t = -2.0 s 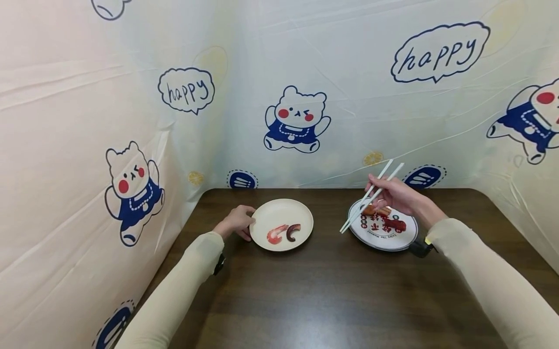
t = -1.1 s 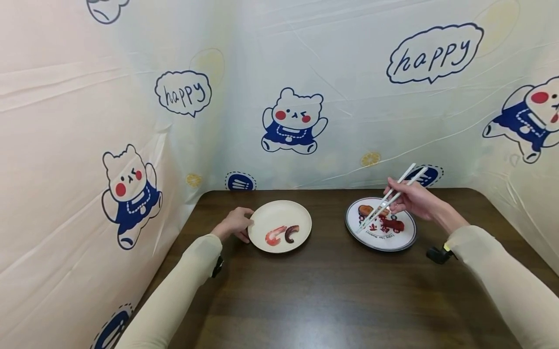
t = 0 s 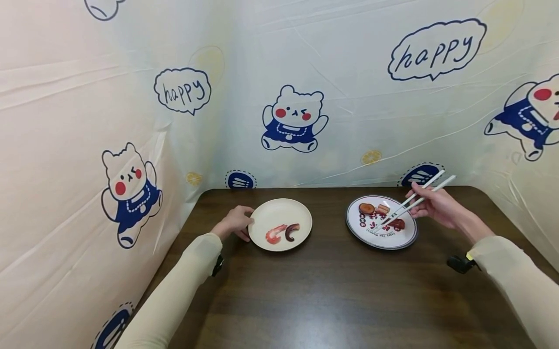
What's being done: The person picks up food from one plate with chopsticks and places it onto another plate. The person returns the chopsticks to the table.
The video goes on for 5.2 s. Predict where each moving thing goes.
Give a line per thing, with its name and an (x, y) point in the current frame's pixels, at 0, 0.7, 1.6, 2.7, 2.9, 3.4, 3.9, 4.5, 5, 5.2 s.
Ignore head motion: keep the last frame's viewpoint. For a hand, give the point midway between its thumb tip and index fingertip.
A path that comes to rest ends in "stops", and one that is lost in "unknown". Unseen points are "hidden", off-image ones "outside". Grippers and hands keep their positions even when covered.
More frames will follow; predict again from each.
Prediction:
pair of pale chopsticks: (413, 200) (429, 202) (442, 207) (435, 204) (433, 204) (431, 202) (425, 197) (416, 195) (410, 189) (410, 188)
dark red meat strip: (394, 224) (394, 224) (394, 223) (389, 225) (389, 226) (388, 225) (386, 221) (383, 224) (378, 214) (377, 213)
right hand: (405, 192) (423, 193) (434, 196) (423, 196) (423, 194) (421, 193) (416, 188) (406, 183) (403, 178) (402, 177)

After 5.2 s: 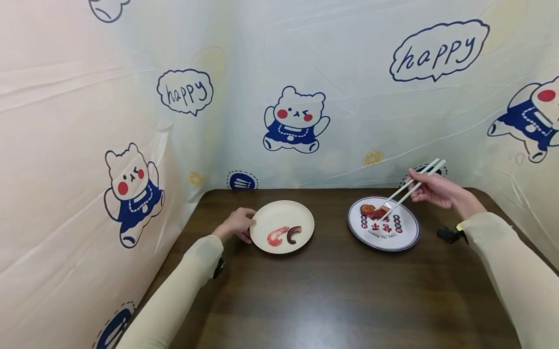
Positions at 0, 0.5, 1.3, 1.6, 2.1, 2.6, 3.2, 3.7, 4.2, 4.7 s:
pair of pale chopsticks: (412, 189) (408, 189) (400, 188) (394, 188) (387, 188) (382, 187) (373, 187) (365, 188) (358, 188) (351, 190)
dark red meat strip: (379, 214) (374, 213) (364, 210) (359, 211) (352, 212) (348, 210) (339, 210) (332, 212) (326, 213) (319, 214)
right hand: (404, 178) (400, 178) (390, 177) (385, 177) (379, 177) (373, 177) (366, 175) (357, 178) (351, 179) (344, 180)

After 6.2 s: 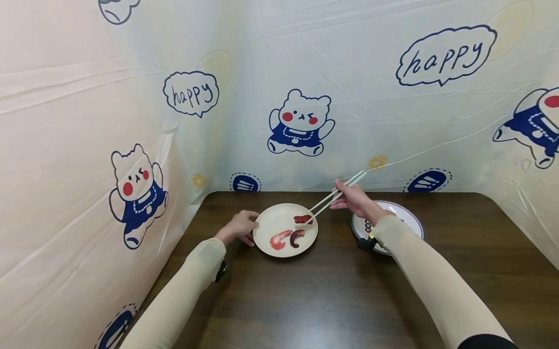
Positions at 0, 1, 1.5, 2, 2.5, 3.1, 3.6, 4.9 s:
pair of pale chopsticks: (335, 197) (329, 202) (330, 201) (330, 200) (329, 199) (329, 196) (333, 190) (342, 187)

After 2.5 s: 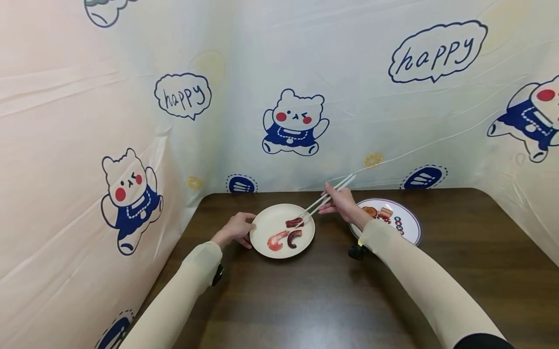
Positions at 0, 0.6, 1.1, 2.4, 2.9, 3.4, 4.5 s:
pair of pale chopsticks: (325, 199) (325, 196) (328, 190) (337, 186) (347, 189) (357, 192) (379, 193)
right hand: (317, 190) (315, 188) (318, 182) (327, 177) (338, 179) (348, 181) (372, 182)

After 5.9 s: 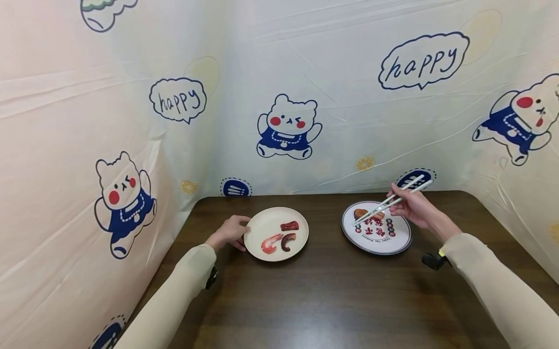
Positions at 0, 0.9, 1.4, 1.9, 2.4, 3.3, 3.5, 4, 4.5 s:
pair of pale chopsticks: (391, 201) (401, 201) (407, 202) (406, 201) (404, 200) (404, 198) stops
right hand: (384, 192) (393, 192) (400, 191) (396, 192) (394, 192) (393, 191) stops

